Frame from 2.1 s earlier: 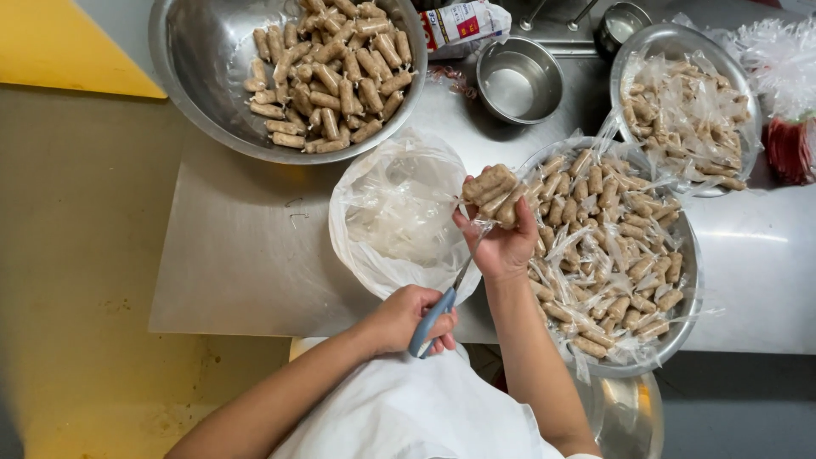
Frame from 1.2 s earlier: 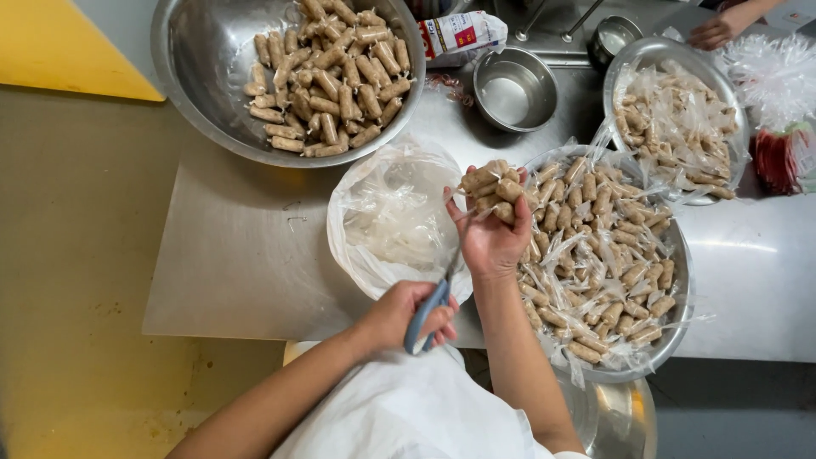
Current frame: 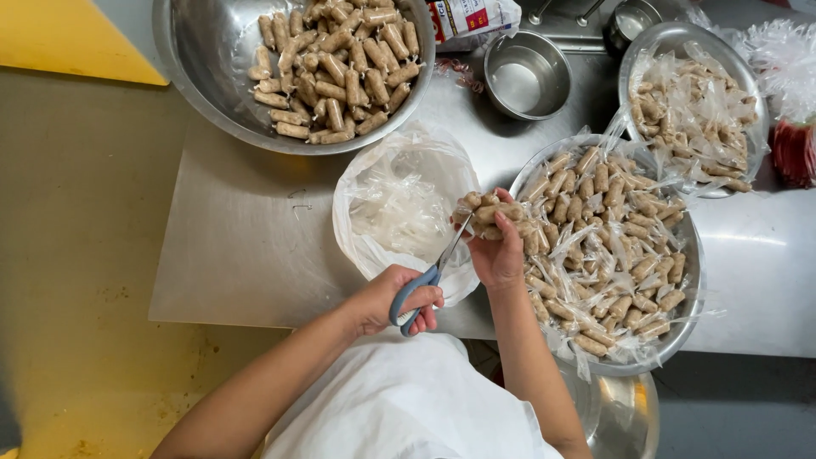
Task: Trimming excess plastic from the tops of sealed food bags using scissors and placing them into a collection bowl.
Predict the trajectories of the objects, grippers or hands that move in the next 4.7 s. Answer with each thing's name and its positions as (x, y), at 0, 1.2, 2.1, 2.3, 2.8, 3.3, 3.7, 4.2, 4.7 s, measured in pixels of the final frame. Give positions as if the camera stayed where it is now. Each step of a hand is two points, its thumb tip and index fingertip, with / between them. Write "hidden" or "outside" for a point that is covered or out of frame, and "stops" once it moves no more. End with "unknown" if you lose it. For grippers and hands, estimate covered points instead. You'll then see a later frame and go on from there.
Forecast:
blue-handled scissors: (431, 274) (436, 281) (392, 281) (386, 278) (369, 268) (460, 272) (472, 268) (490, 269) (466, 269)
bunch of small wrapped sausages: (488, 214) (495, 210) (477, 201) (471, 123) hidden hidden hidden hidden hidden
bunch of small wrapped sausages: hidden hidden hidden hidden hidden (687, 241) (642, 205) (699, 212) (677, 216)
left hand: (442, 296)/(441, 306) (449, 301)/(447, 312) (403, 297)/(407, 309) (393, 301)/(401, 312) (377, 282)/(387, 294) (470, 291)/(469, 301) (485, 285)/(483, 293) (502, 287)/(499, 289) (480, 287)/(479, 290)
right hand: (499, 212)/(497, 193) (521, 213)/(519, 189) (507, 184)/(501, 192) (496, 118)/(494, 95) (560, 188)/(574, 176) (685, 247)/(688, 250) (643, 224)/(636, 205) (693, 235)/(697, 210) (675, 237)/(676, 219)

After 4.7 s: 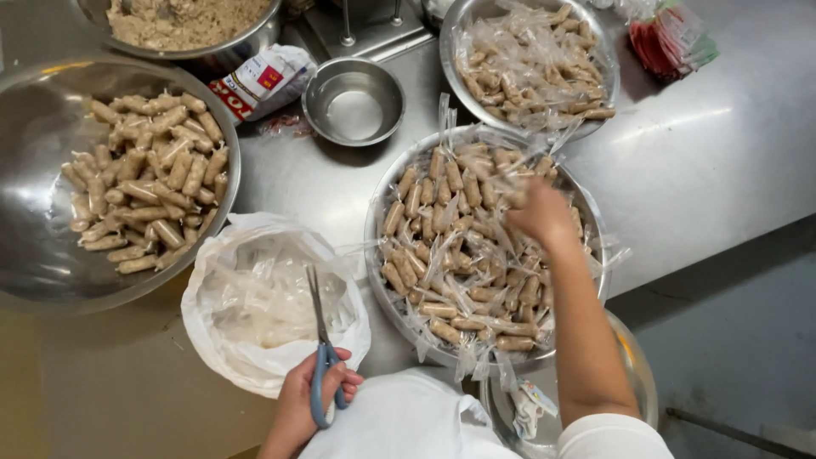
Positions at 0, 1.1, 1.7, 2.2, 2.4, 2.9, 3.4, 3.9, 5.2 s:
blue-handled scissors: (324, 347) (299, 372) (261, 399) (262, 404) (252, 400) (271, 391) (229, 406) (265, 417) (271, 395)
bunch of small wrapped sausages: (513, 199) (367, 248) (328, 294) (302, 327) (317, 310) (316, 306) (297, 268) (321, 264) (320, 271)
left hand: (342, 361)/(349, 359) (309, 403)/(303, 391) (262, 434)/(256, 435) (263, 443)/(258, 442) (255, 436)/(256, 438) (276, 423)/(278, 422) (237, 435)/(258, 432) (276, 448)/(289, 453) (286, 419)/(295, 428)
right hand: (517, 223)/(515, 201) (354, 279)/(357, 238) (332, 325)/(320, 290) (305, 355)/(282, 317) (327, 330)/(307, 298) (331, 318)/(324, 300) (286, 265)/(291, 253) (311, 262)/(316, 237) (321, 263)/(321, 245)

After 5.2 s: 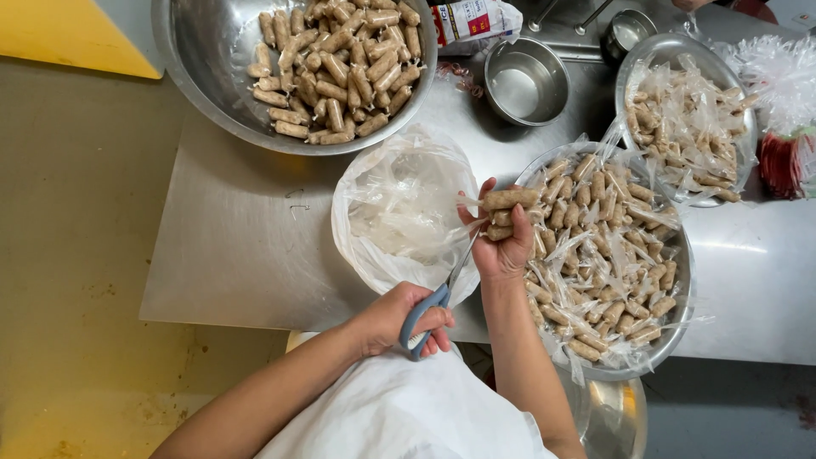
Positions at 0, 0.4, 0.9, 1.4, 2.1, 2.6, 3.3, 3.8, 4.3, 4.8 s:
blue-handled scissors: (442, 292) (436, 282) (433, 282) (424, 282) (416, 278) (459, 263) (478, 260) (502, 298) (439, 295) (411, 301)
bunch of small wrapped sausages: (506, 212) (502, 214) (494, 218) (487, 223) hidden hidden hidden hidden hidden hidden
bunch of small wrapped sausages: hidden hidden hidden hidden (616, 201) (669, 216) (625, 187) (630, 200) (498, 230) (471, 237)
left hand: (454, 316)/(451, 328) (448, 305)/(447, 316) (443, 306)/(443, 312) (433, 304)/(436, 312) (427, 295)/(428, 307) (472, 277)/(470, 288) (489, 276)/(487, 285) (504, 319)/(501, 314) (439, 330)/(434, 328) (411, 332)/(408, 333)
right hand: (515, 205)/(517, 190) (512, 206)/(511, 190) (504, 207)/(498, 204) (496, 210)/(489, 204) (624, 202)/(620, 201) (653, 228)/(659, 210) (616, 196)/(633, 181) (611, 213)/(631, 195) (493, 243)/(496, 219) (478, 242)/(480, 223)

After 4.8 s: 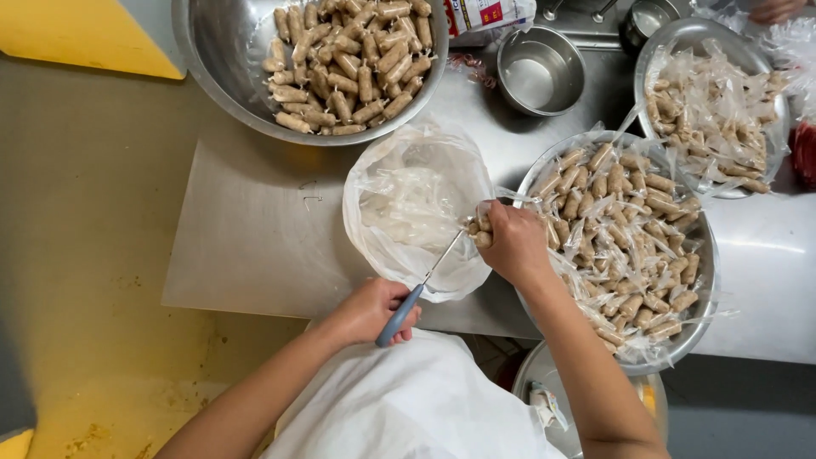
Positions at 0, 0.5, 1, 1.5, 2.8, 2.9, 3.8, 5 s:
blue-handled scissors: (418, 289) (412, 292) (416, 288) (420, 285) (451, 292) (451, 289) (442, 279) (393, 254)
bunch of small wrapped sausages: (481, 228) (469, 232) (460, 240) (464, 236) (519, 192) (519, 197) (518, 205) (444, 65)
left hand: (417, 321)/(415, 322) (412, 324)/(395, 322) (423, 314)/(422, 325) (429, 310)/(428, 321) (459, 317)/(461, 328) (460, 310)/(462, 323) (453, 298)/(453, 312) (404, 269)/(410, 284)
right hand: (488, 233)/(490, 213) (480, 230)/(471, 195) (471, 227)/(455, 203) (483, 223)/(461, 196) (516, 186)/(520, 173) (510, 193)/(526, 175) (516, 201)/(520, 192) (487, 72)/(527, 46)

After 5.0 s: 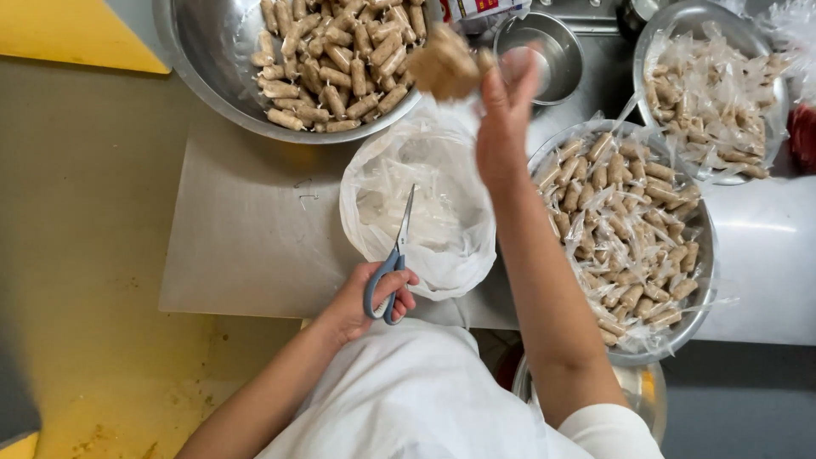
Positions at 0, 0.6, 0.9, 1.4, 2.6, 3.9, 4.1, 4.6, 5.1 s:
blue-handled scissors: (396, 256) (330, 203) (349, 205) (341, 185) (461, 255) (472, 264) (484, 260) (461, 261) (457, 268)
bunch of small wrapped sausages: hidden hidden hidden hidden (558, 239) (657, 167) (608, 185) (696, 198) (542, 210)
clear plastic scrap: (440, 312) (487, 307) hidden hidden hidden hidden hidden hidden hidden
left hand: (409, 272)/(414, 287) (355, 225)/(327, 200) (365, 226)/(347, 201) (364, 212)/(342, 179) (458, 279)/(461, 245) (462, 281)/(471, 253) (468, 275)/(480, 247) (460, 289)/(465, 254) (459, 304)/(443, 286)
right hand: (489, 70)/(528, 41) (497, 310)/(497, 306) (412, 215)/(410, 215) (530, 229)/(524, 231) (572, 263)/(563, 230) (644, 176)/(663, 161) (601, 204)/(617, 192) (706, 194)/(701, 174) (517, 233)/(530, 199)

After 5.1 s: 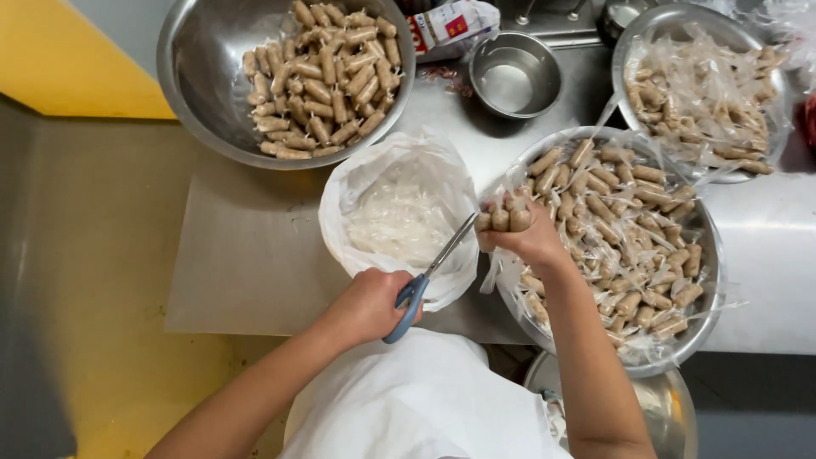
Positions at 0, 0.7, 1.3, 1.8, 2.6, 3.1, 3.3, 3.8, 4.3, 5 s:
blue-handled scissors: (422, 278) (387, 290) (386, 296) (383, 291) (363, 280) (423, 289) (422, 281) (425, 280) (414, 276) (408, 271)
bunch of small wrapped sausages: (504, 215) (451, 238) (443, 243) (438, 245) (434, 244) (484, 177) (485, 185) (485, 194) (486, 200) (483, 207)
left hand: (423, 314)/(410, 297) (388, 321)/(377, 320) (386, 327)/(375, 323) (386, 317)/(383, 319) (370, 297)/(372, 299) (431, 312)/(438, 325) (431, 301)/(433, 314) (434, 300)/(443, 313) (421, 297)/(430, 310) (416, 287)/(422, 301)
right hand: (479, 240)/(491, 206) (443, 271)/(444, 243) (434, 276)/(438, 252) (437, 275)/(437, 252) (432, 273)/(429, 249) (495, 163)/(486, 153) (496, 171)/(488, 160) (503, 180)/(493, 171) (492, 191)/(491, 177) (481, 200)/(492, 188)

